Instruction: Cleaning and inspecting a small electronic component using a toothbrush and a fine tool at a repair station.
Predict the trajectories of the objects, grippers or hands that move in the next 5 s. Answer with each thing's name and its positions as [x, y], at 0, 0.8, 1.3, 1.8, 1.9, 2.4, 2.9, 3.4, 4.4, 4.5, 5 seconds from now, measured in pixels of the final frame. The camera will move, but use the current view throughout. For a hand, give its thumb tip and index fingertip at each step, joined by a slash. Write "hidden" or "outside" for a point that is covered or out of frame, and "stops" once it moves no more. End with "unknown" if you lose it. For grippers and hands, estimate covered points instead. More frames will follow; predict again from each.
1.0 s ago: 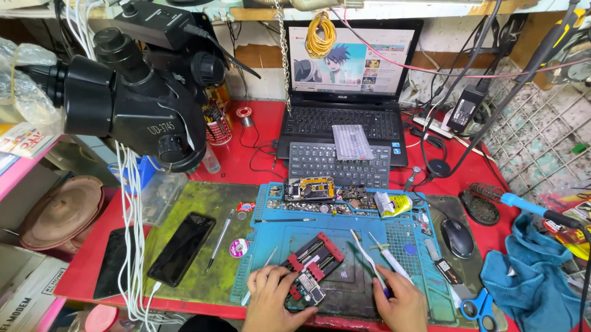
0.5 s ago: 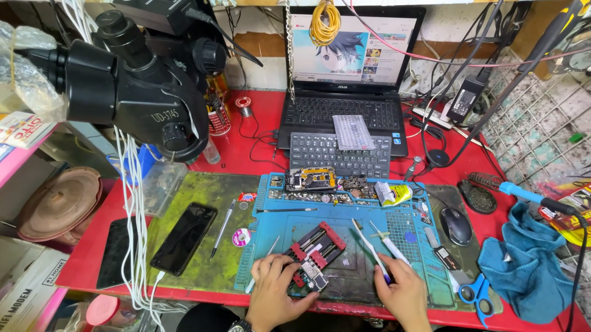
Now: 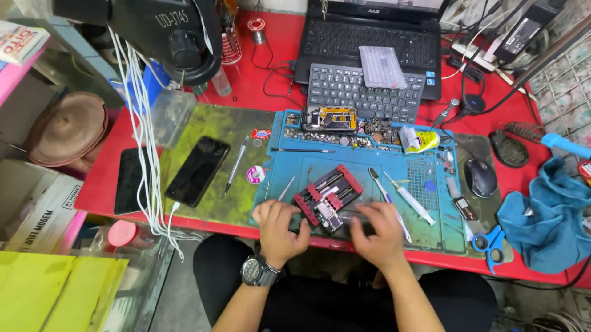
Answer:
small phone circuit board: [329, 215] [329, 214] [330, 214] [330, 214] [329, 214] [329, 214] [329, 214] [329, 214] [332, 212] [334, 210] [338, 205]
right hand: [356, 219]/[359, 207] [326, 232]/[335, 209] [327, 231]/[335, 207] [328, 231]/[335, 207] [327, 231]/[335, 208] [327, 231]/[335, 208] [327, 232]/[334, 208] [327, 231]/[334, 208] [331, 228]/[339, 206] [333, 226]/[341, 204] [336, 221]/[345, 201]

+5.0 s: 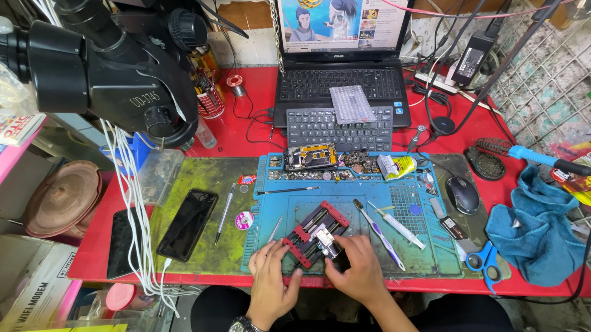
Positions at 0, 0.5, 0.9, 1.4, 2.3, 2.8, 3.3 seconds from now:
red and black circuit board holder: [315, 234] [315, 236] [314, 233] [298, 217] [375, 155] [534, 24] hidden
small phone circuit board: [328, 243] [341, 241] [359, 231] [360, 228] [351, 232] [346, 232] [336, 235]
left hand: [297, 269]/[289, 247] [313, 272]/[289, 240] [313, 264]/[287, 234] [285, 227]/[269, 213] [364, 204]/[339, 160] [491, 130]/[479, 75] unknown
right hand: [327, 260]/[334, 238] [347, 251]/[353, 231] [367, 246]/[374, 229] [366, 244]/[374, 227] [357, 244]/[365, 227] [349, 244]/[358, 228] [342, 245]/[350, 229]

